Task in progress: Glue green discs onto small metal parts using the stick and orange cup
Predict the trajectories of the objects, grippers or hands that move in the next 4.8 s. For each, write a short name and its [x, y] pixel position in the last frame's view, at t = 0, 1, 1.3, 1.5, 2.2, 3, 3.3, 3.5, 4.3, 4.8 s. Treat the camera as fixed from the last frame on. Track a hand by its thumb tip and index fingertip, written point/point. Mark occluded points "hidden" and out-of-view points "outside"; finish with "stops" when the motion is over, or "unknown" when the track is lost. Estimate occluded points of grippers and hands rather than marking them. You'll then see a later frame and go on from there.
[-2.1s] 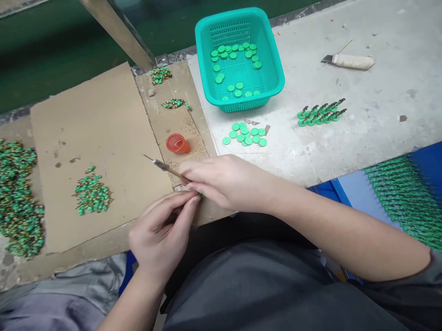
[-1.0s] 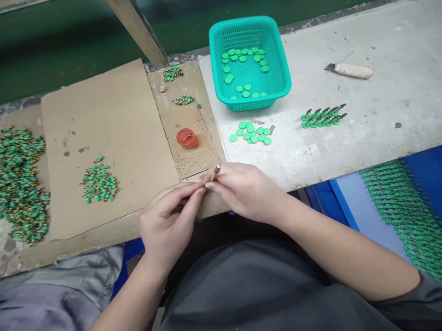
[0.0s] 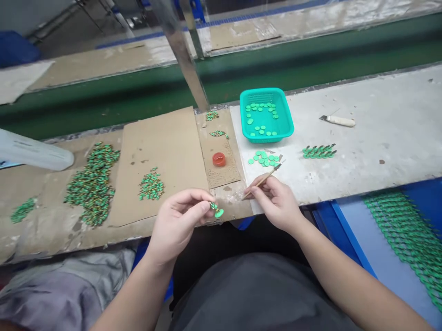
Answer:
wooden glue stick with metal tip: [263, 179] [288, 205] [346, 221] [357, 223] [357, 223] [320, 226] [301, 192] [285, 175] [216, 147] [223, 147]
small green-gold figure on green disc: [217, 211] [240, 205] [311, 173] [337, 159] [333, 161] stops
left hand: [217, 202]/[212, 204] [248, 197]/[236, 199] [316, 171]/[306, 172] [338, 155]/[331, 157] [276, 163]/[279, 160] [219, 200]/[224, 198] [224, 197]/[224, 195] [220, 200]/[217, 200] [216, 217]/[221, 211] [215, 217]/[220, 209]
right hand: [250, 188]/[250, 191] [279, 209]/[274, 212] [333, 221]/[326, 224] [347, 223]/[339, 224] [347, 224]/[340, 226] [313, 217]/[299, 215] [299, 186]/[282, 198] [282, 171]/[269, 177] [206, 151]/[210, 161] [211, 154]/[209, 158]

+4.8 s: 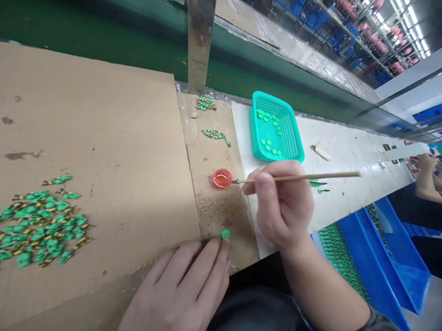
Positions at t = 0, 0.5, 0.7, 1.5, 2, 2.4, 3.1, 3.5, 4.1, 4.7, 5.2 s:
wooden glue stick with metal tip: [294, 177] [294, 281] [291, 279] [287, 276] [300, 227] [268, 160] [253, 155] [258, 155] [292, 270] [288, 265] [299, 281]
right hand: [259, 181]/[250, 186] [260, 271]/[243, 252] [258, 269]/[240, 254] [253, 262]/[238, 254] [275, 226]/[264, 225] [231, 169]/[237, 184] [225, 165]/[234, 184] [230, 166]/[238, 185] [250, 242]/[244, 252] [245, 242]/[242, 256] [251, 247]/[246, 258]

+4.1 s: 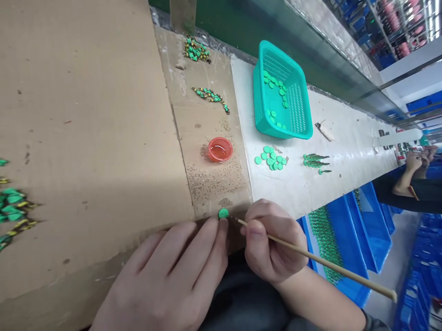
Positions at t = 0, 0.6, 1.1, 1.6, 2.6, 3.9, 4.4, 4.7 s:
wooden glue stick with metal tip: [307, 255] [301, 248] [315, 266] [261, 245] [275, 248] [352, 296] [311, 210] [303, 187]
green disc: [223, 213] [223, 214] [224, 213] [224, 210] [226, 204] stops
small green-gold metal figure: hidden hidden hidden hidden hidden outside [240, 213] [240, 203]
left hand: [215, 251]/[224, 230] [216, 251]/[225, 232] [218, 247]/[224, 230] [225, 242]/[224, 233] unknown
right hand: [252, 223]/[248, 234] [247, 222]/[245, 239] [254, 228]/[249, 241] [235, 224]/[226, 230] [247, 231]/[242, 228] outside/[301, 323] [313, 205]/[306, 203] [300, 196]/[301, 189]

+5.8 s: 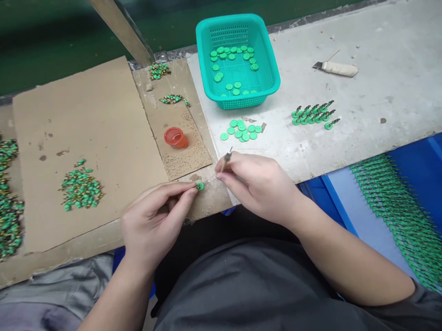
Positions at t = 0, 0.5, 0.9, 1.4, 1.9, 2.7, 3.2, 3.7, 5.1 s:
wooden glue stick with metal tip: [226, 162] [209, 168] [190, 170] [214, 156] [204, 160] [188, 174] [247, 167] [244, 172] [228, 170]
green disc: [200, 186] [199, 187] [200, 186] [200, 185] [201, 186] [189, 210] [178, 232] [163, 275] [202, 193]
small green-gold metal figure: [198, 186] [197, 188] [197, 187] [197, 186] [198, 186] [177, 208] [153, 233] [112, 299] [193, 197]
left hand: [193, 190]/[196, 188] [192, 190]/[195, 187] [192, 191]/[195, 190] [191, 191]/[195, 189] [192, 190]/[195, 188] [193, 189]/[196, 190] [147, 231]/[157, 225] unknown
right hand: [217, 175]/[213, 179] [199, 182]/[197, 186] [192, 183]/[186, 188] [199, 174]/[205, 181] [197, 177]/[191, 180] [193, 185]/[185, 185] [228, 181]/[231, 184] [223, 183]/[230, 185] [205, 183]/[222, 193]

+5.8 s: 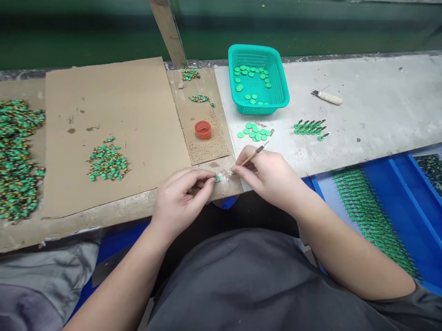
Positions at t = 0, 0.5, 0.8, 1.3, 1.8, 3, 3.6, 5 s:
wooden glue stick with metal tip: [249, 159] [247, 159] [244, 158] [228, 162] [223, 159] [238, 160] [228, 164] [354, 194]
green disc: [218, 179] [218, 179] [218, 178] [218, 178] hidden [218, 181] [218, 183] [309, 140]
small green-gold metal figure: [215, 178] [216, 178] [216, 177] [217, 177] hidden [216, 179] [217, 181] [309, 136]
left hand: [213, 179]/[215, 180] [212, 180]/[215, 180] [213, 181]/[217, 180] [212, 180]/[216, 177] [213, 179]/[215, 178] [215, 181]/[218, 181] [216, 182]/[219, 183] [323, 135]/[315, 137]
right hand: [234, 168]/[237, 171] [234, 167]/[235, 175] [228, 168]/[234, 177] [215, 169]/[223, 178] [214, 170]/[216, 176] [225, 170]/[229, 177] [216, 174]/[220, 179] [342, 189]/[337, 197]

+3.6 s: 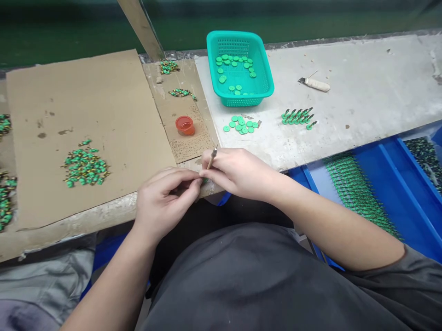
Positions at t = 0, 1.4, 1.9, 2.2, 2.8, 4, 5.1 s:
wooden glue stick with metal tip: [211, 160] [341, 181] [352, 184] [338, 184] [325, 186] [262, 145] [273, 139]
green disc: [204, 180] [297, 130] [299, 126] stops
small green-gold metal figure: [203, 178] [297, 125] [300, 123] stops
left hand: [200, 180]/[204, 181] [309, 124]/[302, 126] [316, 112]/[301, 112] [264, 156]/[253, 160] [254, 126]/[245, 121] [235, 146]/[234, 147] [226, 120]/[224, 126]
right hand: [198, 172]/[203, 177] [329, 178]/[324, 186] [344, 181]/[335, 185] [334, 182]/[331, 164] [316, 184]/[305, 179] [254, 146]/[251, 152] [261, 145]/[256, 145]

